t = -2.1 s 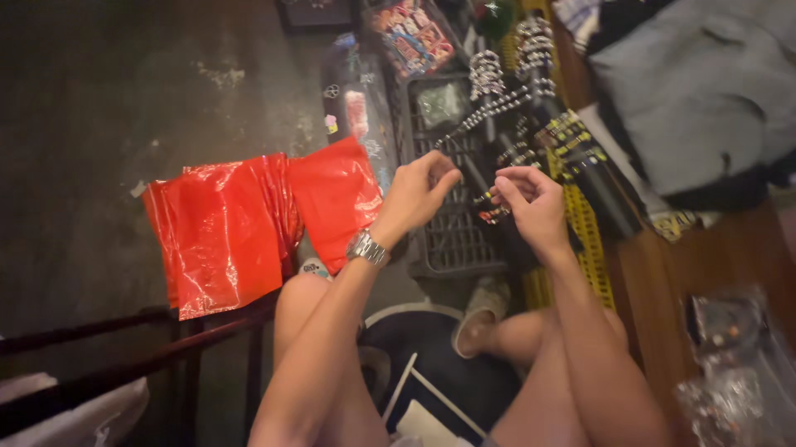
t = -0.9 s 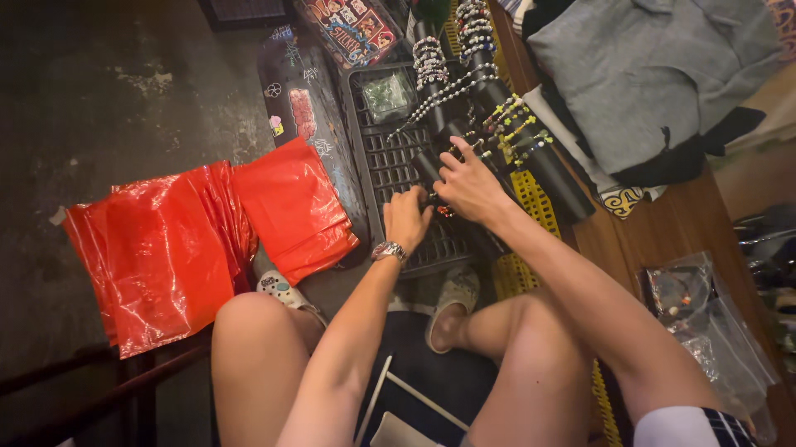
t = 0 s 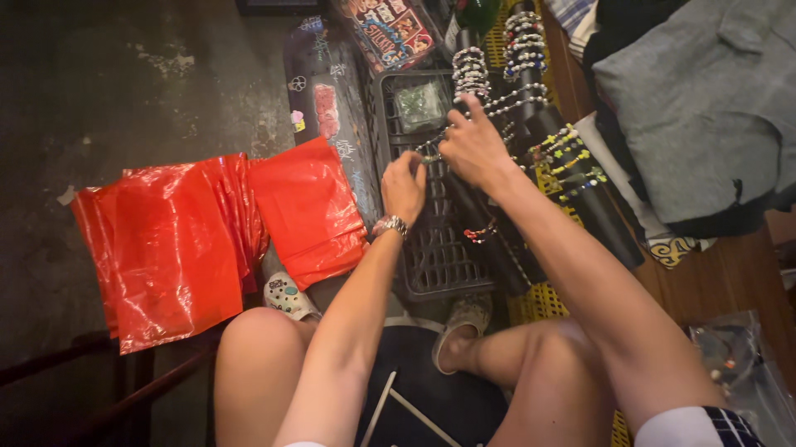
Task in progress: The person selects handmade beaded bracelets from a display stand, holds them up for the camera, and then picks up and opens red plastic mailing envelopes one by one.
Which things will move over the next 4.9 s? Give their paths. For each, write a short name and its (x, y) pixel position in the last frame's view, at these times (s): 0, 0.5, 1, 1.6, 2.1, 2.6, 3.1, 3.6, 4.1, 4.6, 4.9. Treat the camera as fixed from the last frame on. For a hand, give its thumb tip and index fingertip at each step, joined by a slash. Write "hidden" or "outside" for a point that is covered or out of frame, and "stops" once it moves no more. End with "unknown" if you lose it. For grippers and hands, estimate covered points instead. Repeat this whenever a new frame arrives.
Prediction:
green and yellow beaded bracelet: (430, 155) (413, 165) (433, 264) (434, 263) (425, 252) (436, 258) (438, 260) (429, 267) (423, 256) (433, 252) (435, 254)
left hand: (420, 166)/(421, 161) (387, 151)/(393, 147) (374, 230)/(413, 241) (434, 254)/(430, 234) (424, 244)/(426, 228) (433, 255)/(432, 239) (421, 253)/(419, 237) (439, 281)/(428, 233) (426, 259)/(427, 231) (412, 242)/(416, 226) (415, 246)/(419, 230)
right hand: (443, 145)/(449, 145) (433, 151)/(426, 141) (467, 259)/(447, 242) (455, 243)/(437, 235) (448, 242)/(441, 230) (443, 249)/(443, 234) (458, 248)/(456, 240) (444, 253)/(438, 255) (444, 252)/(443, 236) (458, 242)/(453, 230) (459, 242)/(453, 231)

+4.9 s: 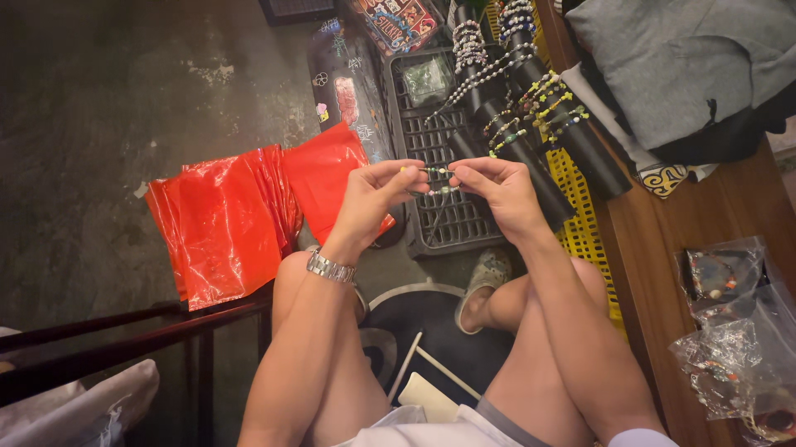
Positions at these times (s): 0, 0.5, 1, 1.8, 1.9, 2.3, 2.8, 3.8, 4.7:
left hand: (418, 169)/(422, 161) (440, 181)/(440, 167) (432, 176)/(432, 163) (421, 169)/(421, 158) (437, 181)/(437, 165) (427, 168)/(432, 161) (430, 171)/(433, 162) (438, 173)/(442, 163) (413, 159)/(410, 149)
right hand: (457, 170)/(453, 163) (445, 172)/(447, 163) (447, 176)/(448, 162) (459, 171)/(460, 157) (449, 174)/(450, 159) (440, 192)/(438, 172) (450, 175)/(448, 162) (451, 167)/(450, 161) (461, 172)/(461, 159)

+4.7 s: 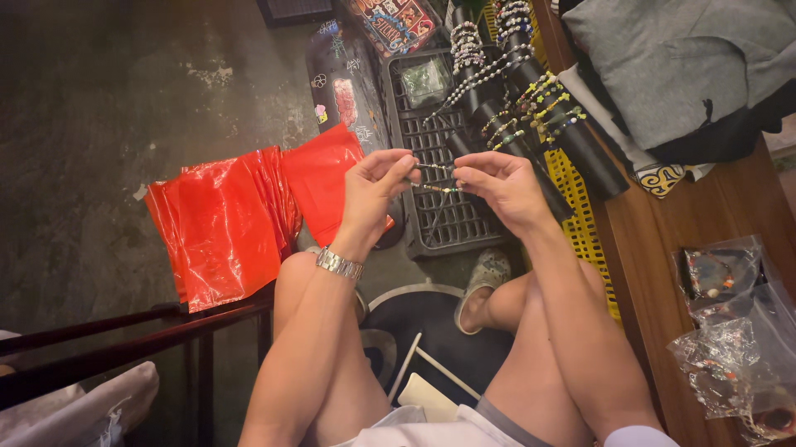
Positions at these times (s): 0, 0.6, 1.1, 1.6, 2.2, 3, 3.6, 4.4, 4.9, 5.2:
green and yellow beaded bracelet: (434, 178) (429, 187) (433, 167) (403, 174) (401, 172) (448, 187) (439, 175) stops
left hand: (411, 160)/(408, 150) (432, 167)/(427, 154) (364, 143)/(405, 145) (325, 154)/(403, 135) (321, 145)/(400, 128) (425, 162)/(423, 141) (427, 172)/(423, 166) (417, 161)/(422, 161) (422, 164)/(428, 158) (421, 162)/(428, 157)
right hand: (459, 172)/(459, 159) (463, 152)/(422, 166) (442, 171)/(436, 149) (471, 162)/(449, 135) (493, 149)/(451, 155) (500, 140)/(426, 166) (457, 172)/(451, 159) (461, 171)/(456, 156) stops

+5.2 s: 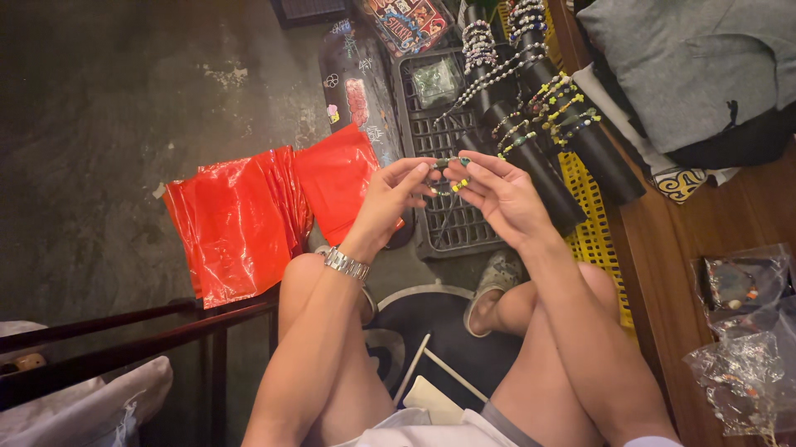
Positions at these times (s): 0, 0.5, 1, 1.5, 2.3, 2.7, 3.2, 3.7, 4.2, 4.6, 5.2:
green and yellow beaded bracelet: (448, 176) (431, 169) (415, 170) (413, 170) (452, 163) (453, 160) (448, 158) (392, 161) (377, 149) (392, 144) (438, 151)
red plastic mailing envelope: (338, 183) (338, 183) (338, 183) (338, 183) (338, 183) (338, 183) (338, 183) (338, 183) (334, 174) (334, 170) (351, 135)
left hand: (427, 165)/(435, 160) (404, 161)/(412, 145) (404, 159)/(414, 144) (345, 151)/(413, 135) (379, 144)/(426, 149) (372, 139)/(426, 142) (378, 97)/(389, 101) (376, 181)/(350, 173) (376, 197)/(353, 181) (350, 189)/(340, 174) (319, 141)/(318, 125)
right hand: (470, 169)/(462, 153) (457, 162)/(445, 148) (417, 190)/(408, 179) (407, 197)/(400, 192) (474, 155)/(464, 146) (476, 156)/(466, 145) (472, 153)/(460, 146) (412, 152)/(398, 148) (394, 139)/(382, 137) (407, 135)/(400, 132) (454, 143)/(447, 134)

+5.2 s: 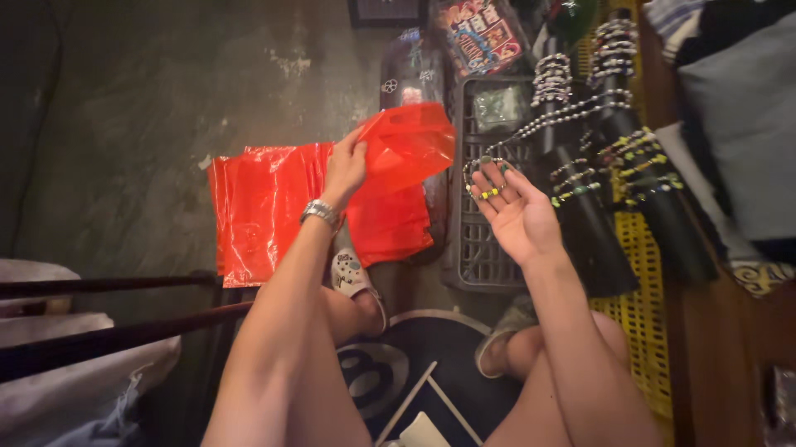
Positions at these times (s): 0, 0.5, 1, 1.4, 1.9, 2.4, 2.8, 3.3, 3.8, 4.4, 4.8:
green and yellow beaded bracelet: (488, 179) (528, 197) (462, 198) hidden hidden hidden hidden hidden hidden hidden hidden
red plastic mailing envelope: (404, 149) (445, 193) (440, 223) (408, 210) (423, 226) (425, 225) (412, 214) (408, 173) (460, 192) (474, 199) (471, 198)
left hand: (367, 145)/(369, 128) (384, 161)/(401, 146) (409, 188)/(427, 161) (434, 207)/(450, 177) (416, 193)/(435, 169) (396, 168)/(405, 154) (332, 140)/(359, 134) (310, 114)/(377, 118) (400, 158)/(405, 141) (406, 162)/(410, 135) (401, 168)/(401, 132)
right hand: (506, 174)/(501, 163) (552, 196)/(547, 181) (465, 188)/(464, 180) (446, 168)/(443, 158) (441, 170)/(435, 165) (594, 162)/(577, 142) (507, 207)/(515, 144) (511, 190)/(518, 169) (554, 169)/(551, 151) (564, 171)/(563, 154) (560, 171)/(556, 152)

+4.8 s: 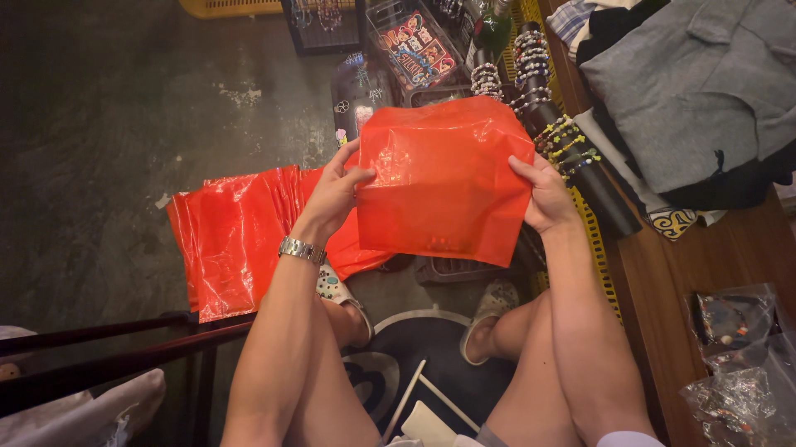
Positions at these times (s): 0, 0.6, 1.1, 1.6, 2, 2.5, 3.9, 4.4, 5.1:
red plastic mailing envelope: (442, 183) (430, 179) (339, 125) (254, 183) (229, 233) (237, 240) (256, 245) stops
left hand: (372, 173)/(367, 142) (368, 159)/(360, 139) (304, 126)/(285, 87) (227, 198)/(212, 172) (204, 262)/(195, 243) (202, 265)/(195, 257) (454, 209)/(452, 196) (466, 200)/(463, 188) (476, 188)/(476, 174)
right hand: (510, 157)/(504, 142) (497, 161)/(492, 141) (420, 136)/(420, 105) (309, 186)/(318, 156) (265, 228)/(272, 200) (280, 239)/(275, 213) (497, 200)/(497, 186) (514, 193)/(517, 180) (529, 178)/(527, 167)

